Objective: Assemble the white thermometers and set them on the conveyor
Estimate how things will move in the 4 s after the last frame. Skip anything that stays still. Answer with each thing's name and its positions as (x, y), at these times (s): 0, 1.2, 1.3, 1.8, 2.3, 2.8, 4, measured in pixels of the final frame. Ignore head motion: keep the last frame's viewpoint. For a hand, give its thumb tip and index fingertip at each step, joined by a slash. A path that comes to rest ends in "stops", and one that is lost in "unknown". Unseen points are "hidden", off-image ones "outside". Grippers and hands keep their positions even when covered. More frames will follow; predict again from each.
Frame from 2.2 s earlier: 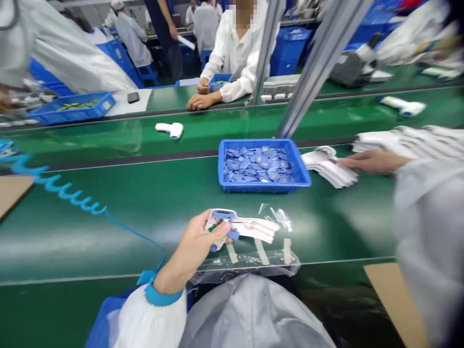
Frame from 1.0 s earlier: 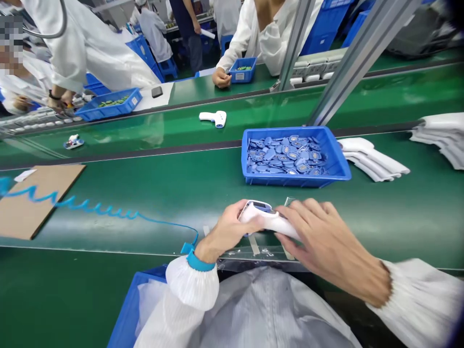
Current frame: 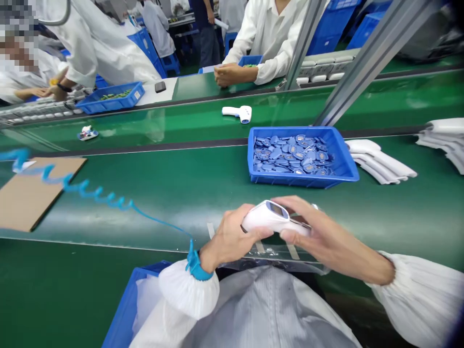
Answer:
white thermometer body: (274, 218) (247, 212) (248, 214) (219, 180) (230, 192) (255, 194) (259, 220)
white thermometer shell cover: (268, 219) (251, 210) (251, 213) hidden hidden hidden hidden
small blue cap: hidden hidden hidden hidden (262, 184) hidden (279, 234)
left hand: (273, 230)/(264, 215) (258, 220)/(250, 212) (257, 220)/(248, 214) (211, 197)/(213, 190) (235, 197)/(228, 198) (259, 203)/(255, 191) (244, 188)/(240, 206)
right hand: (276, 223)/(272, 215) (249, 183)/(251, 203) (250, 181)/(253, 202) (264, 152)/(261, 153) (264, 182)/(255, 180) (261, 196)/(250, 186) (260, 219)/(260, 220)

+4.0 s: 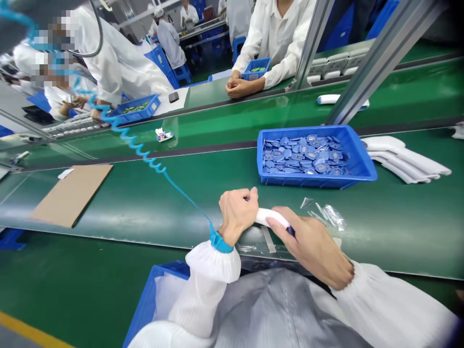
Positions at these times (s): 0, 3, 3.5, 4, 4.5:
white thermometer body: (268, 217) (318, 92) stops
white thermometer body: (164, 135) (207, 114) (263, 196) (267, 195) (269, 189)
left hand: (254, 187)/(250, 204) (209, 122)/(209, 116) (258, 212)/(256, 204) (262, 207)/(269, 206) (265, 200)/(263, 198)
right hand: (270, 216)/(271, 218) (281, 197)/(270, 202) (264, 216)/(256, 215) (306, 211)/(303, 219) (318, 206)/(316, 213)

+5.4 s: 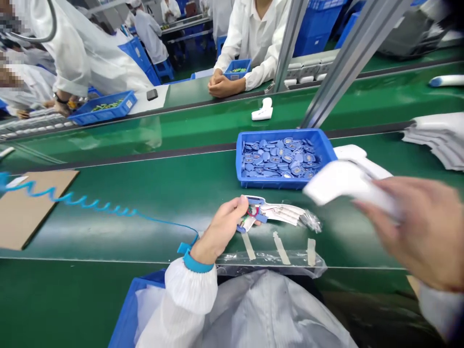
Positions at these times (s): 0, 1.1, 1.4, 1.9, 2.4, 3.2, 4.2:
white thermometer body: (267, 213) (242, 226) (243, 221) (228, 206) (212, 203) (234, 199) (245, 206)
white thermometer shell cover: (349, 185) (238, 229) (240, 223) hidden hidden hidden hidden
small blue cap: hidden hidden hidden hidden (262, 156) (248, 196) (257, 201)
left hand: (250, 194)/(262, 205) (255, 232)/(252, 226) (254, 229)/(247, 222) (218, 214)/(216, 208) (222, 204)/(216, 204) (241, 211)/(239, 200) (249, 211)/(241, 212)
right hand: (357, 207)/(370, 185) (242, 187)/(252, 216) (239, 190)/(242, 214) (250, 163)/(252, 161) (257, 158)/(256, 160) (249, 194)/(235, 184) (252, 204)/(243, 200)

